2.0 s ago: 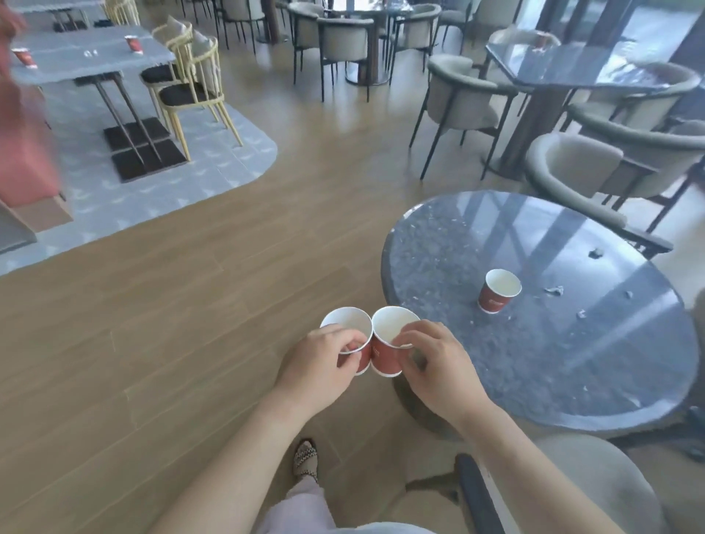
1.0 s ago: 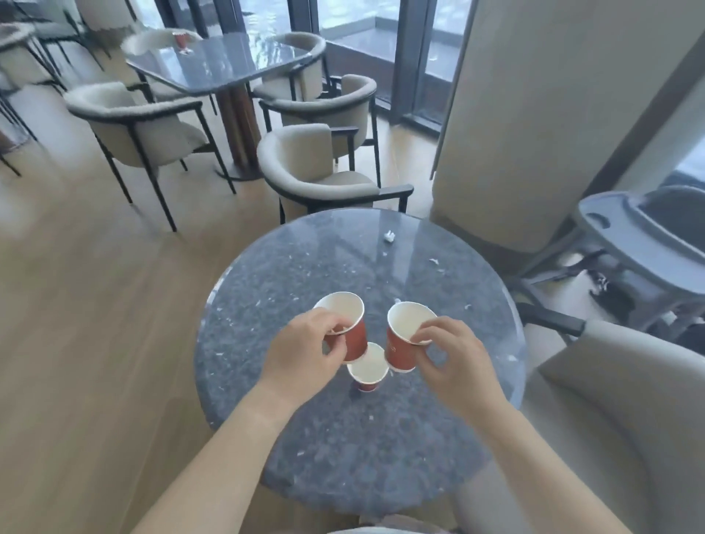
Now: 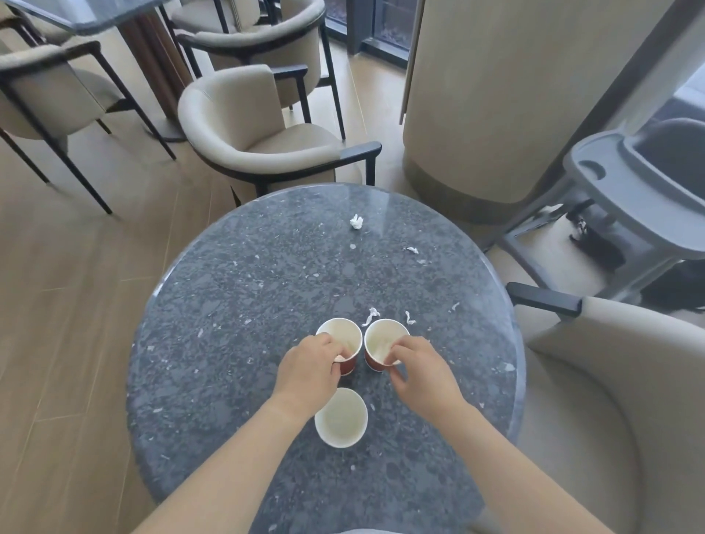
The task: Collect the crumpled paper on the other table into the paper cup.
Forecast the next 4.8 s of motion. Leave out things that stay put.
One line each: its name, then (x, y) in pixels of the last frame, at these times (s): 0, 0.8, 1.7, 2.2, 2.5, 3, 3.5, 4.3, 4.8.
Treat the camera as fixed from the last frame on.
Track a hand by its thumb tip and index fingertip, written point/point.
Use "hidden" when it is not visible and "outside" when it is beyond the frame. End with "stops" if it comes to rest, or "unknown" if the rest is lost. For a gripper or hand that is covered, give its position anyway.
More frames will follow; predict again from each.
red paper cup: (340, 342) (342, 355) (342, 355) (342, 355) (342, 355) (342, 355) (342, 355) (342, 351) (328, 354)
twisted white paper scrap: (371, 316) (371, 316) (374, 275) (365, 239) (376, 258) (376, 279) (352, 352) hidden hidden
crumpled white paper ball: (357, 221) (357, 221) (357, 221) (360, 225) (369, 258) (368, 279) (342, 351) hidden hidden
small white paper scrap: (412, 250) (412, 250) (412, 250) (413, 248) (406, 259) (406, 276) (405, 336) hidden hidden
left hand: (334, 360)/(347, 351) (352, 318)/(359, 314) (377, 274)/(376, 276) (365, 238)/(364, 239) (375, 258)/(378, 255) (377, 282)/(383, 274) (359, 355)/(365, 348) (345, 376)/(346, 365) (340, 374)/(343, 364)
right hand: (393, 368)/(389, 365) (409, 318)/(408, 314) (411, 273)/(402, 272) (407, 247)/(404, 245) (406, 258)/(399, 258) (405, 276)/(396, 273) (400, 340)/(391, 333) (391, 373)/(382, 360) (396, 371)/(390, 369)

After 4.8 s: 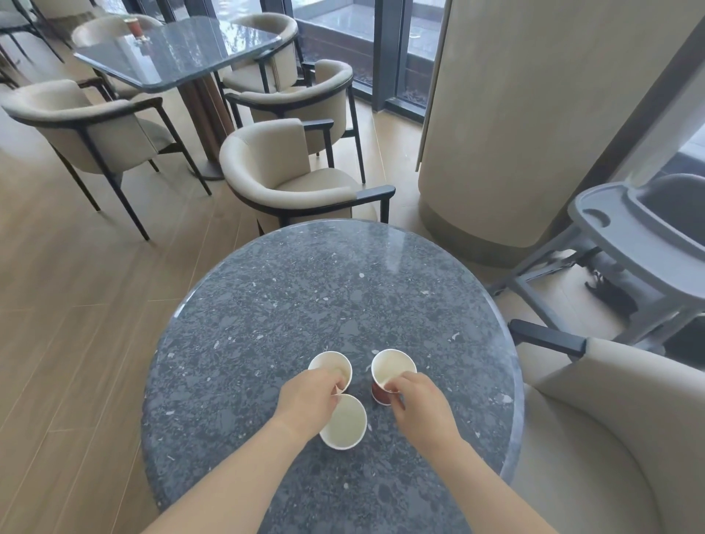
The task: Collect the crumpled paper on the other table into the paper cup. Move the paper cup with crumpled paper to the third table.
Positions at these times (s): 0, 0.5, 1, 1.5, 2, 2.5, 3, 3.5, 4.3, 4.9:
red paper cup: (331, 371) (317, 386) (298, 398) (291, 412) (300, 420) (296, 406) (219, 401) outside outside outside
red paper cup: (391, 373) (375, 376) (343, 405) (349, 425) (345, 425) (335, 401) (259, 390) (27, 470) outside outside
red paper cup: (344, 422) (344, 422) (344, 422) (344, 422) (342, 448) (337, 430) (265, 424) (52, 503) outside outside
left hand: (339, 388)/(343, 380) (323, 400)/(324, 393) (278, 413)/(297, 407) (270, 427)/(290, 420) (280, 440)/(297, 435) (284, 411)/(291, 399) (193, 417)/(208, 405) outside outside outside
right hand: (392, 389)/(386, 387) (377, 401)/(370, 398) (340, 448)/(327, 439) (347, 454)/(341, 446) (342, 456)/(339, 443) (339, 416)/(333, 413) (256, 413)/(252, 406) (3, 511)/outside outside outside

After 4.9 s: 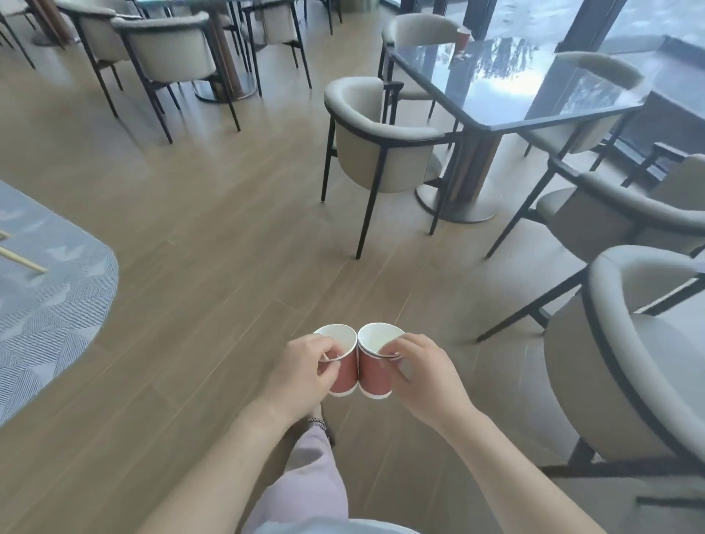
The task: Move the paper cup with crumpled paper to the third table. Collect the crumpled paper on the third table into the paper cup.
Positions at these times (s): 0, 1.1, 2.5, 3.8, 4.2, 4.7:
red paper cup: (339, 357) (313, 102) (297, 19) (407, 11) (439, 12) (460, 13)
red paper cup: (381, 342) (333, 82) (311, 10) (413, 6) (443, 14) (458, 24)
red paper cup: (376, 375) (329, 90) (305, 13) (404, 4) (434, 13) (449, 22)
left hand: (334, 363)/(342, 360) (311, 91)/(316, 88) (294, 7)/(298, 7) outside/(405, 1) (433, 2)/(434, 2) (453, 3)/(454, 2)
right hand: (388, 361)/(381, 359) (335, 87)/(332, 86) (309, 12)/(309, 12) (406, 8)/(406, 6) (436, 16)/(436, 15) (452, 25)/(452, 24)

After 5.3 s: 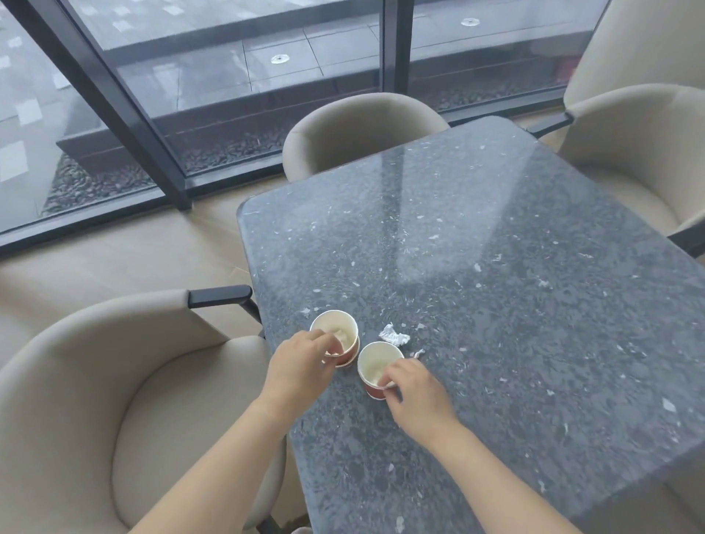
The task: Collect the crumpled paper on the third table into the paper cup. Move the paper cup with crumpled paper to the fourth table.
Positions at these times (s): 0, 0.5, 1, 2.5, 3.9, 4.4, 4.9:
red paper cup: (336, 335) (342, 338) (336, 341) (336, 341) (375, 341) (411, 415) outside
red paper cup: (380, 364) (375, 370) (375, 370) (375, 370) (444, 350) (478, 501) outside
red paper cup: (374, 390) hidden hidden hidden (424, 375) (436, 533) outside
red paper cup: (347, 359) (347, 359) (347, 359) (347, 359) (378, 378) (386, 503) outside
crumpled white paper pieces: (394, 337) (394, 337) (393, 338) (374, 373) hidden hidden hidden
left hand: (333, 355)/(339, 347) (359, 355)/(361, 346) (363, 358)/(366, 328) (346, 377)/(339, 345) (370, 366)/(383, 352) (374, 466)/(422, 473) outside
right hand: (389, 388)/(382, 386) (394, 374)/(393, 366) (397, 359)/(392, 336) (380, 372)/(367, 351) (441, 378)/(437, 364) outside/(464, 528) outside

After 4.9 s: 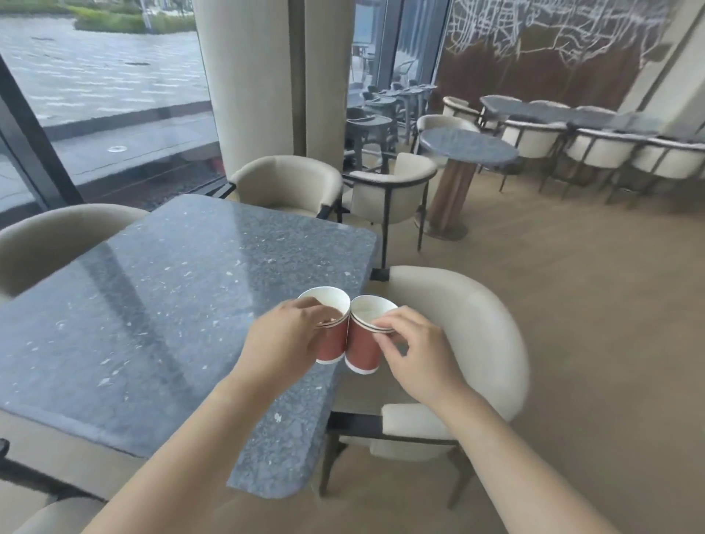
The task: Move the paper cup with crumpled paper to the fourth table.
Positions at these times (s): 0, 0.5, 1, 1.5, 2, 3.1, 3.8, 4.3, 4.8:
red paper cup: (327, 313) (500, 350) outside outside outside outside outside outside outside
red paper cup: (373, 314) (563, 369) outside outside outside outside outside outside outside
red paper cup: (363, 349) (548, 402) outside outside outside outside outside outside outside
red paper cup: (331, 345) (512, 385) outside outside outside outside outside outside outside
left hand: (319, 330)/(341, 316) (496, 365)/(521, 361) outside outside outside outside outside outside outside
right hand: (379, 333)/(371, 325) (567, 391)/(559, 381) outside outside outside outside outside outside outside

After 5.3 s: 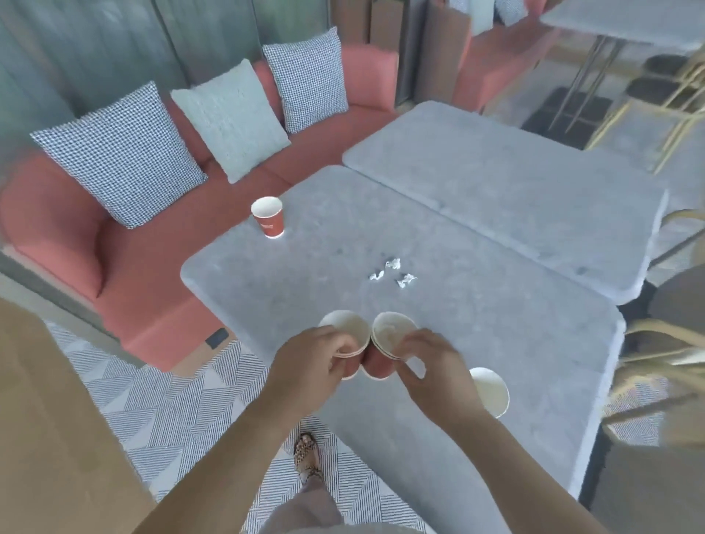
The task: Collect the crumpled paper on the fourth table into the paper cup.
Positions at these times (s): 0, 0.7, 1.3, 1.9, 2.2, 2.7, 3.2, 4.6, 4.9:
red paper cup: (346, 336) (362, 287) (359, 296) stops
red paper cup: (393, 335) (396, 298) (391, 304) (392, 311) stops
red paper cup: (378, 362) (378, 309) (375, 317) hidden hidden hidden hidden hidden hidden
red paper cup: (349, 367) (355, 302) (355, 309) hidden hidden hidden hidden hidden hidden
small crumpled white paper: (377, 275) (377, 275) (377, 275) (377, 275) (380, 274) (379, 297) (373, 271) hidden hidden
crumpled white paper: (405, 281) (405, 281) (405, 281) (405, 281) (405, 281) (408, 281) (418, 273) hidden hidden
left hand: (339, 360)/(354, 351) (349, 295)/(359, 297) (351, 300)/(356, 294) (363, 259)/(368, 257) (372, 258)/(378, 255) (375, 277)/(385, 277) (373, 256)/(381, 253) (384, 263)/(390, 259) (389, 265)/(402, 256)
right hand: (397, 363)/(394, 352) (394, 310)/(392, 305) (375, 310)/(381, 311) (395, 277)/(397, 275) (405, 271)/(407, 267) (405, 280)/(402, 273) (413, 272)/(405, 264) (408, 280)/(409, 273) (410, 288)/(417, 277)

